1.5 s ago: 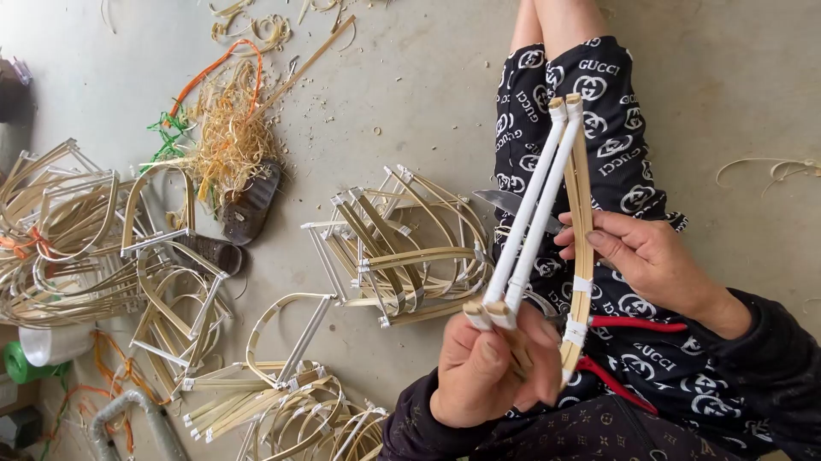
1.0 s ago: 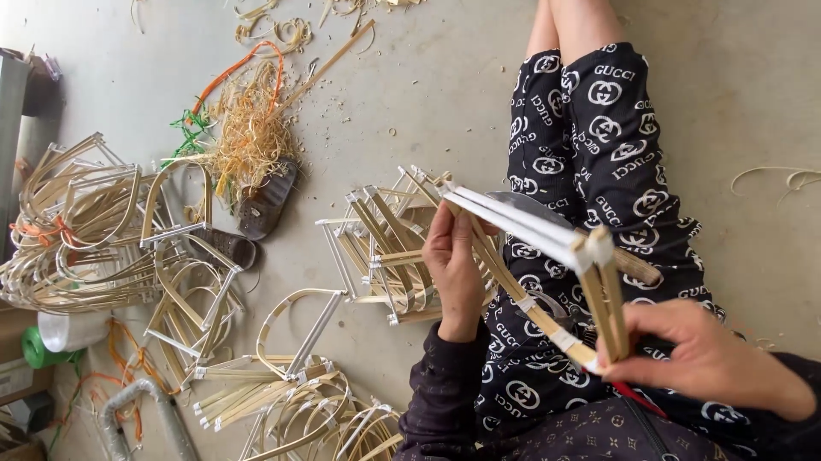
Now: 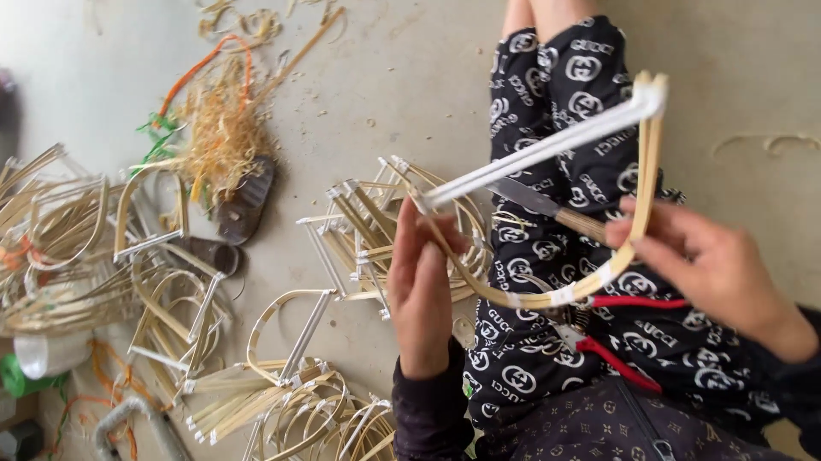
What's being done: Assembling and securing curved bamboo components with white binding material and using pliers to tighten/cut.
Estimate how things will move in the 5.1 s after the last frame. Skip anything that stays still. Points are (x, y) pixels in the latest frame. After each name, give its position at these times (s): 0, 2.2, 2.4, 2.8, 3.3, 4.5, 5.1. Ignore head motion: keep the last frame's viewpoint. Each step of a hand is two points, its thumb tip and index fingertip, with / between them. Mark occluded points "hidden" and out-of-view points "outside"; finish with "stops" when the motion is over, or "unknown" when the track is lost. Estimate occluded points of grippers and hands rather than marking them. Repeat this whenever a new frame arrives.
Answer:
curved bamboo frame with white binding: hidden (476, 312) (486, 314) (651, 235) (579, 220) (486, 309) (525, 372)
red-handled cutting pliers: (590, 327) (590, 327) (590, 327) (590, 327) (590, 327) (590, 327) (609, 290)
left hand: (438, 247)/(416, 195) (463, 348)/(454, 329) (451, 381)/(404, 354) (570, 374)/(565, 317) (462, 293)/(465, 269) (467, 231)/(467, 206) (528, 291)/(544, 277)
right hand: (633, 250)/(616, 220) (504, 300)/(493, 263) (553, 242)/(549, 208) (631, 198)/(618, 181) (642, 252)/(616, 226) (568, 413)/(549, 363) (619, 331)/(602, 255)

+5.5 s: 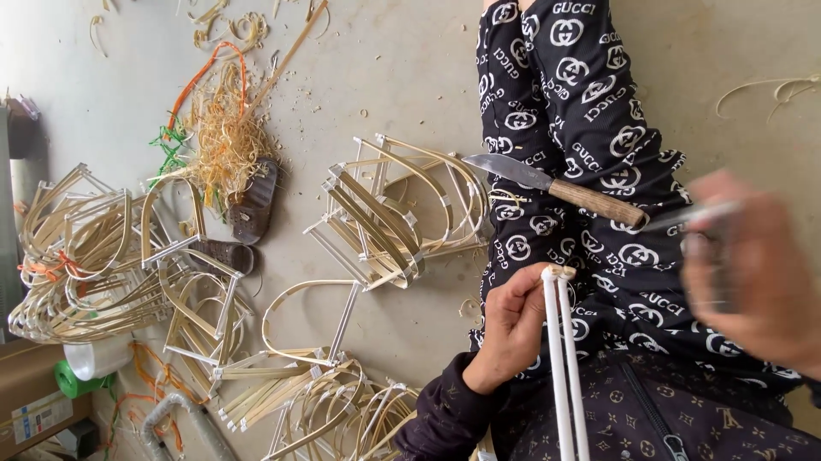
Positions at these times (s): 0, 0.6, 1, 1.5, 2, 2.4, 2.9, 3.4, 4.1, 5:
curved bamboo frame with white binding: (564, 365) (567, 359) (567, 367) (568, 376) (566, 376) (520, 322) (598, 372) (595, 378) (531, 241) hidden
red-handled cutting pliers: (712, 250) (648, 276) (618, 303) (620, 306) (604, 267) (613, 234) (627, 247) (629, 285) (588, 282) (588, 282)
left hand: (550, 284)/(565, 271) (553, 283)/(568, 266) (560, 292)/(574, 281) (562, 301)/(578, 291) (550, 291)/(565, 276) (453, 347)/(439, 295) (581, 305)/(585, 267) (566, 298)/(576, 277) (432, 239)/(432, 209) (364, 227)/(341, 222)
right hand: (671, 264)/(694, 185) (656, 308)/(635, 230) (657, 330)/(614, 252) (633, 320)/(605, 251) (612, 273)/(611, 249) (585, 284)/(568, 246) (609, 298)/(594, 230) (664, 284)/(652, 220) (650, 333)/(612, 271) (743, 157)/(725, 146)

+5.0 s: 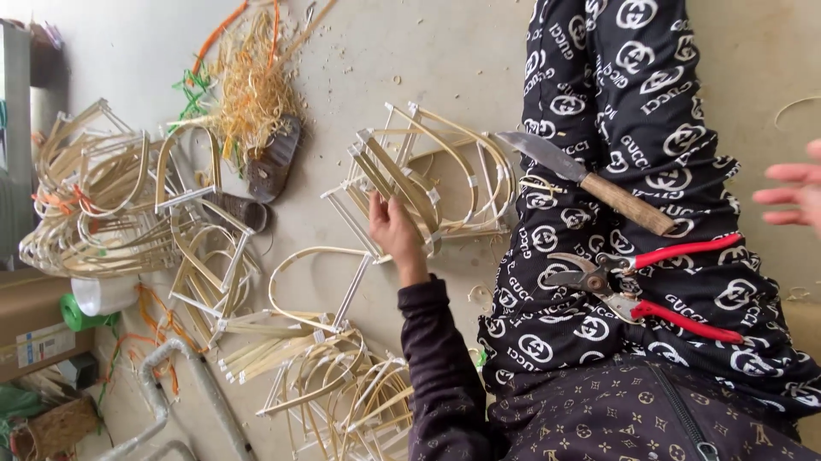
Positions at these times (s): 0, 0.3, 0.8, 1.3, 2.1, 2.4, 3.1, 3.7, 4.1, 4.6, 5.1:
curved bamboo frame with white binding: (391, 190) (311, 247) (370, 216) (640, 242) (593, 264) (602, 280) (494, 324) (576, 381) (581, 378) (591, 394) (510, 328)
red-handled cutting pliers: (629, 284) (629, 284) (629, 284) (629, 284) (629, 284) (629, 284) (629, 295) outside (698, 296) (666, 325) (698, 257)
left hand: (393, 197)/(368, 188) (323, 272)/(314, 259) (365, 324)/(353, 295) (512, 350)/(532, 322) (460, 228)/(453, 188) (488, 220)/(494, 183) (521, 242)/(530, 208) (579, 297)/(601, 286) (580, 302)/(602, 290) (599, 325)/(622, 311) (423, 248)/(422, 214)
right hand: (814, 183)/(794, 169) (766, 197)/(757, 166) (689, 241)/(664, 211) (673, 213)/(660, 189) (671, 333)/(666, 284) (665, 386)/(670, 334) (633, 329)/(614, 254) (803, 258)/outside (699, 307)/(683, 231) (675, 334)/(654, 267) (664, 290)/(642, 267)

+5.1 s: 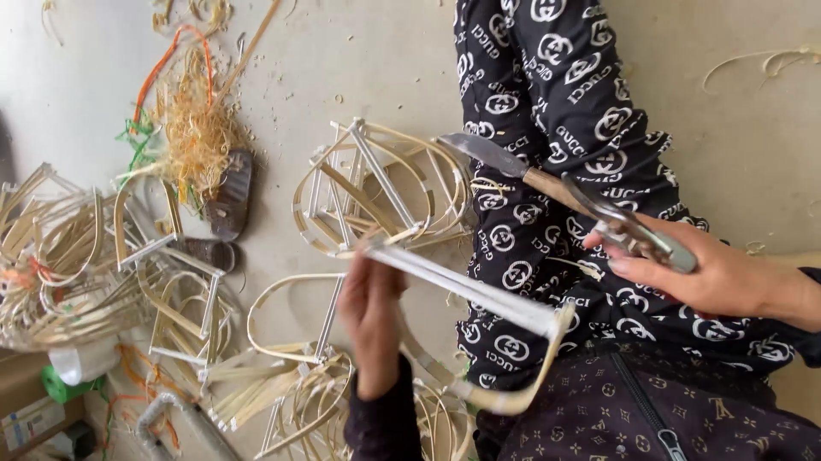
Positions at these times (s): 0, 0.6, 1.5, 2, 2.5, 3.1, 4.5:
curved bamboo frame with white binding: (475, 327) (619, 340) (421, 296) (400, 228) (466, 240) (601, 330) (582, 378)
red-handled cutting pliers: (629, 230) (752, 292) (602, 298) (632, 278) stops
wooden-handled knife: (527, 173) (527, 173) (527, 173) (537, 178) (640, 252) (662, 332) (615, 351)
left hand: (385, 263)/(380, 231) (586, 281)/(588, 231) (416, 222)/(417, 194) (393, 302)/(391, 272) (445, 319)/(426, 251) (553, 295)/(570, 289) (521, 353)/(547, 341)
right hand: (615, 265)/(595, 247) (694, 310)/(678, 285) (632, 352)/(587, 277) (542, 189)/(529, 148) (617, 231)/(588, 181) (585, 273)/(559, 238) (593, 333)/(576, 311)

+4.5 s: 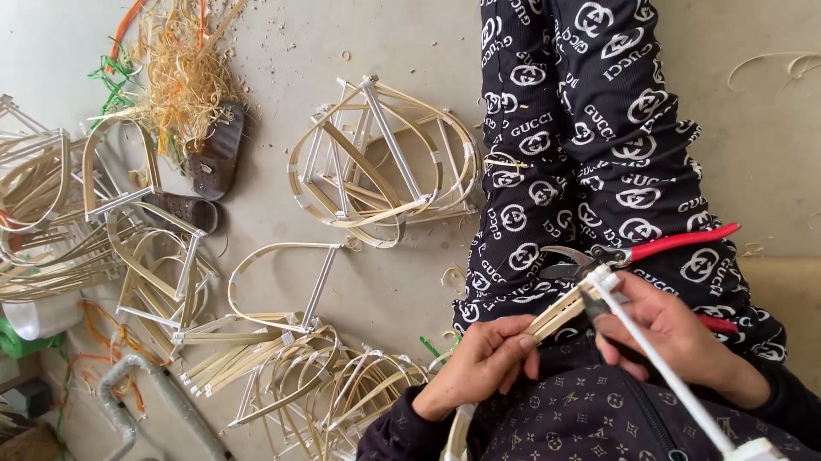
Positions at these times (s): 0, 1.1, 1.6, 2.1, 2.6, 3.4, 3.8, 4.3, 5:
curved bamboo frame with white binding: (590, 365) (592, 368) (504, 327) (483, 304) (567, 331) (461, 186) (640, 318) (596, 264) (656, 330)
wooden-handled knife: (622, 339) (615, 346) (613, 311) (623, 314) (661, 345) (655, 343) (711, 301) (695, 366) (655, 342)
left hand: (528, 337)/(555, 326) (533, 345)/(557, 336) (517, 301)/(535, 293) (521, 298)/(545, 287) (523, 293)/(540, 273) (460, 236)/(444, 220) (488, 267)/(533, 266) (527, 270)/(545, 245) (521, 303)/(544, 292)
right hand: (599, 320)/(581, 298) (593, 328)/(573, 317) (587, 324)/(600, 255) (578, 281)/(565, 229) (566, 247)/(546, 220) (566, 268)/(530, 237) (632, 206)/(580, 209) (601, 307)/(569, 277) (608, 296)/(582, 276)

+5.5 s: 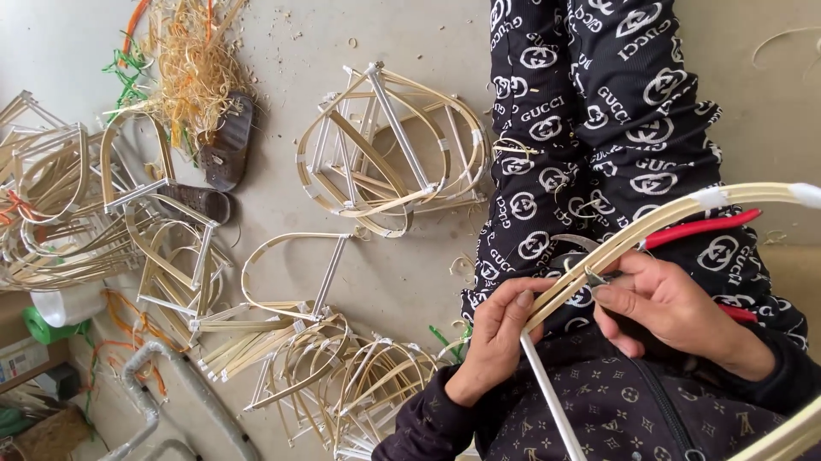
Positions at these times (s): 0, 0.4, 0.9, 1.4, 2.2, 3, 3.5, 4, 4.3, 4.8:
curved bamboo frame with white binding: (654, 301) (658, 290) (651, 295) (658, 294) (664, 276) (607, 248) hidden hidden hidden hidden
curved bamboo frame with white binding: (366, 141) (366, 141) (366, 141) (366, 141) (366, 141) (366, 141) (366, 141) (342, 161) (306, 193) (340, 218)
red-handled cutting pliers: (648, 250) (648, 250) (648, 250) (648, 250) (648, 250) (648, 250) (648, 250) (648, 250) (629, 258) (613, 198)
wooden-handled knife: (635, 320) (610, 330) (613, 329) (688, 327) (586, 327) (681, 320) (642, 299) stops
left hand: (528, 293)/(553, 284) (538, 289)/(565, 279) (533, 291)/(558, 279) (522, 284)/(547, 276) (538, 263)/(562, 253) (480, 257)/(502, 242) (435, 216)/(416, 192) (329, 208)/(321, 193) (268, 266)/(224, 265) (264, 295)/(238, 281)
right hand: (604, 293)/(585, 275) (590, 312)/(565, 299) (590, 310)/(564, 298) (638, 258)/(607, 239) (568, 314)/(539, 260) (594, 266)/(584, 207) unknown

